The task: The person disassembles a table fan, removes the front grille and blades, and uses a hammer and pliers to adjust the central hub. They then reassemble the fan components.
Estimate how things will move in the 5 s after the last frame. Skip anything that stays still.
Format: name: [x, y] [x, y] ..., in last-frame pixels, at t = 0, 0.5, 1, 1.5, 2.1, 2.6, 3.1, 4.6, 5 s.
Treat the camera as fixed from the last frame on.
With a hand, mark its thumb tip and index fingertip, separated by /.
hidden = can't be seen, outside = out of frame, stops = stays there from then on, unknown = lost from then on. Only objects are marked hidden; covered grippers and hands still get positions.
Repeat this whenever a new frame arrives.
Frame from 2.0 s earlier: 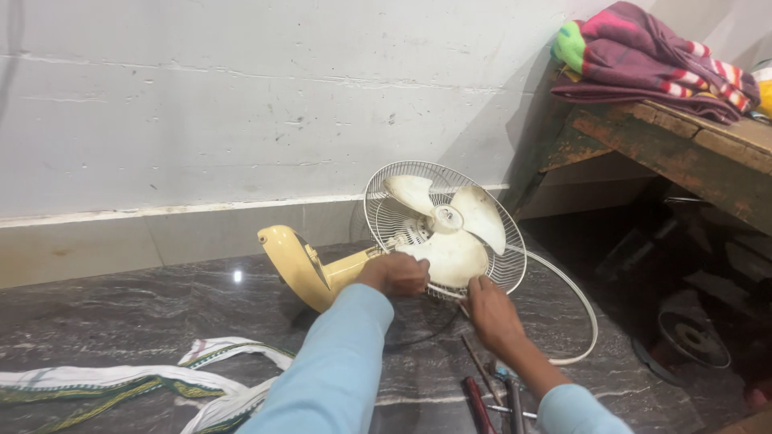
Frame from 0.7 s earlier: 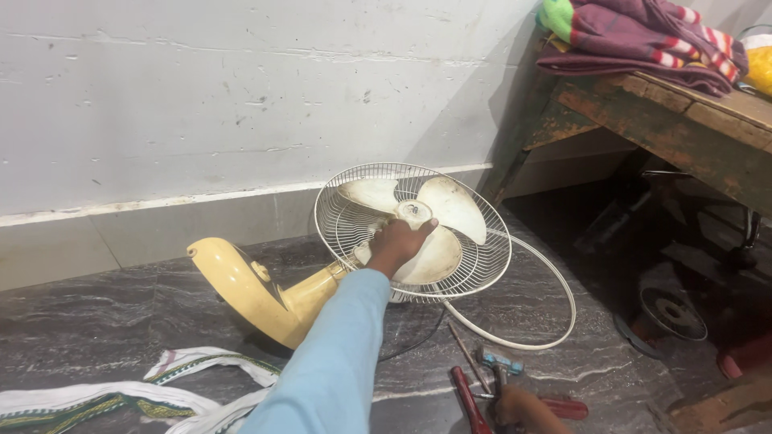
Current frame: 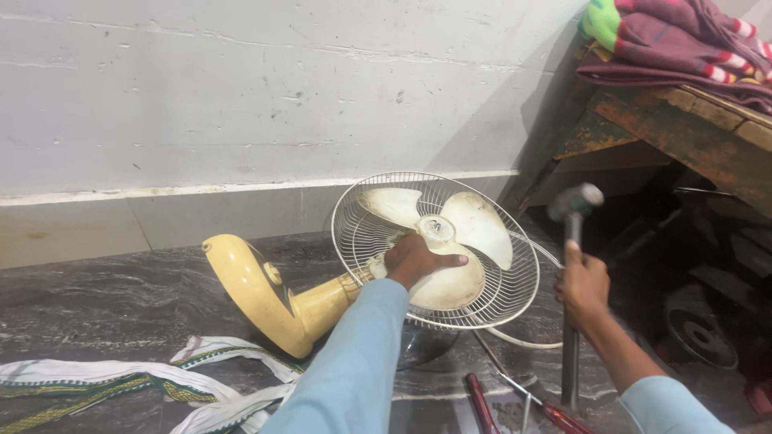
yellow and white table fan: [401, 263] [387, 267] [378, 265] [372, 263] [384, 275] [388, 270] [382, 264] [402, 264] [381, 282]
long-handled hammer: [573, 259] [476, 265] [480, 255] [458, 200] [494, 151] [526, 176] [556, 170] [586, 124] [582, 237]
left hand: [465, 263]/[421, 249] [450, 253]/[412, 265] [438, 246]/[402, 261] [433, 235]/[401, 252] [435, 267]/[405, 263] [440, 257]/[408, 258] [436, 245]/[398, 251] [456, 246]/[415, 252] [438, 267]/[398, 265]
right hand: [569, 243]/[557, 269] [468, 245]/[472, 278] [468, 227]/[469, 267] [447, 180]/[466, 222] [488, 155]/[491, 208] [506, 171]/[502, 218] [535, 157]/[523, 206] [558, 110]/[544, 173] [553, 184]/[553, 231]

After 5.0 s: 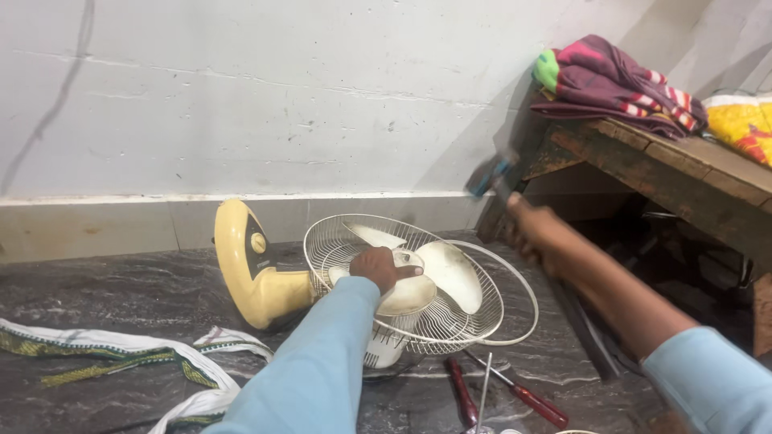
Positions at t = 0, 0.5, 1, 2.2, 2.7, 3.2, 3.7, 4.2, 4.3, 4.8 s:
yellow and white table fan: [374, 285] [377, 301] [386, 281] [394, 299] [393, 300] [395, 298] [394, 298] [393, 298] [394, 299] [406, 295]
long-handled hammer: [528, 229] [481, 270] [448, 253] [543, 348] [522, 353] [496, 360] stops
left hand: [423, 270]/[389, 271] [427, 283]/[392, 279] [435, 278]/[399, 279] [420, 260]/[400, 276] [413, 259]/[397, 275] [408, 259]/[399, 282] [401, 256]/[395, 272] [404, 258]/[397, 272] stops
right hand: [515, 195]/[516, 234] [473, 237]/[469, 269] [471, 229]/[468, 265] [559, 346]/[551, 357] [504, 378]/[505, 383] [522, 323]/[528, 330] [425, 262]/[425, 260] [428, 270]/[426, 266] stops

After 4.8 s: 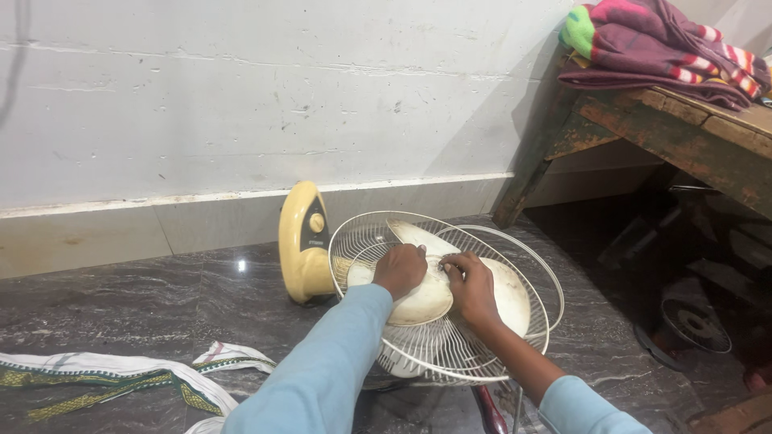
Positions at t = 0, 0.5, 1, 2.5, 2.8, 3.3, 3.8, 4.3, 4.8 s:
yellow and white table fan: [420, 289] [420, 290] [421, 291] [420, 296] [421, 307] [425, 304] [430, 293] [433, 298] [428, 287]
left hand: [422, 248]/[416, 267] [421, 246]/[414, 264] [416, 249]/[383, 231] [411, 239]/[383, 225] [398, 229]/[377, 253] [392, 232]/[373, 224] [353, 235]/[352, 234] [354, 245]/[349, 243] [352, 239]/[348, 236]
right hand: [447, 268]/[443, 263] [449, 269]/[441, 265] [445, 273]/[440, 267] [456, 271]/[462, 267] [451, 280]/[468, 292] [452, 275]/[477, 305] [464, 263]/[487, 283] [474, 285]/[489, 290] [437, 306]/[428, 257]

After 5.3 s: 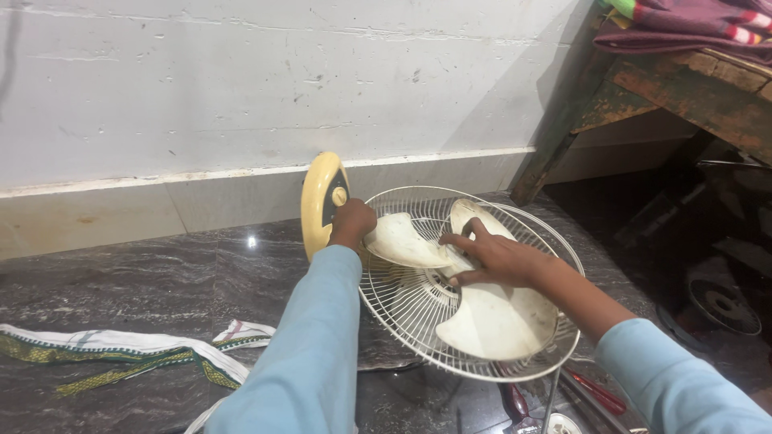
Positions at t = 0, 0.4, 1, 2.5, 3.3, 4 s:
right hand: [448, 285]/[438, 241] [440, 287]/[446, 251] [433, 274]/[448, 254] [432, 278]/[465, 249] [463, 283]/[490, 261] [486, 247]/[481, 228]

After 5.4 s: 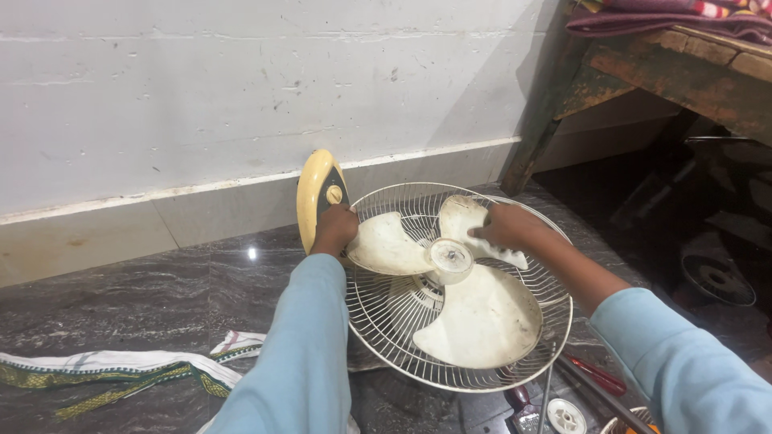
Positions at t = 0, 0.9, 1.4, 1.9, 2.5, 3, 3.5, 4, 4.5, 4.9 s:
yellow and white table fan: [440, 275] [445, 270] [442, 275] [444, 279] [447, 269] [449, 260] [447, 256] [437, 255] stops
left hand: [353, 207]/[353, 214] [362, 205]/[358, 212] [357, 206]/[347, 214] [355, 207]/[355, 212] [365, 202]/[358, 214] [373, 201]/[368, 199] [375, 193]/[364, 184] [359, 185]/[373, 201] [371, 186]/[370, 198] [380, 183]/[380, 195]
right hand: [468, 236]/[487, 236] [463, 235]/[482, 247] [464, 270]/[479, 274] [429, 303]/[436, 241] [449, 278]/[447, 236] [483, 241]/[478, 228] [491, 252]/[506, 243] [513, 224]/[527, 226] [532, 253]/[535, 271] [542, 226]/[552, 237]

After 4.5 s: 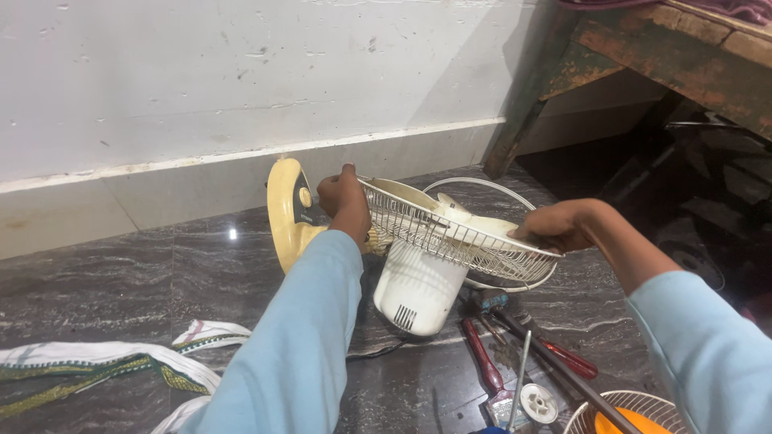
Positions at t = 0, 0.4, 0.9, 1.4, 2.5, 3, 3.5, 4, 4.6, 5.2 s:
long-handled hammer: [540, 350] [540, 350] [540, 350] [522, 316] [525, 315] [534, 332] [580, 331] [599, 306] [589, 206] [571, 212]
thin metal rod: [495, 333] [495, 333] [495, 333] hidden hidden hidden [548, 305] [579, 254] [548, 160] [516, 186]
left hand: [349, 166]/[349, 179] [358, 163]/[359, 176] [431, 239]/[390, 216] [468, 279]/[412, 230] [461, 288]/[414, 235] [462, 289]/[419, 231] [458, 290]/[423, 230] [451, 262]/[434, 229] [459, 271]/[390, 248] [454, 298]/[403, 240]
right hand: [512, 238]/[515, 256] [523, 210]/[533, 221] [541, 295]/[543, 293] [478, 341]/[506, 306] [482, 330]/[501, 298] [490, 327]/[500, 310] [547, 318]/[555, 322] [552, 255]/[555, 286] [518, 163]/[529, 184] [497, 195]/[515, 209]

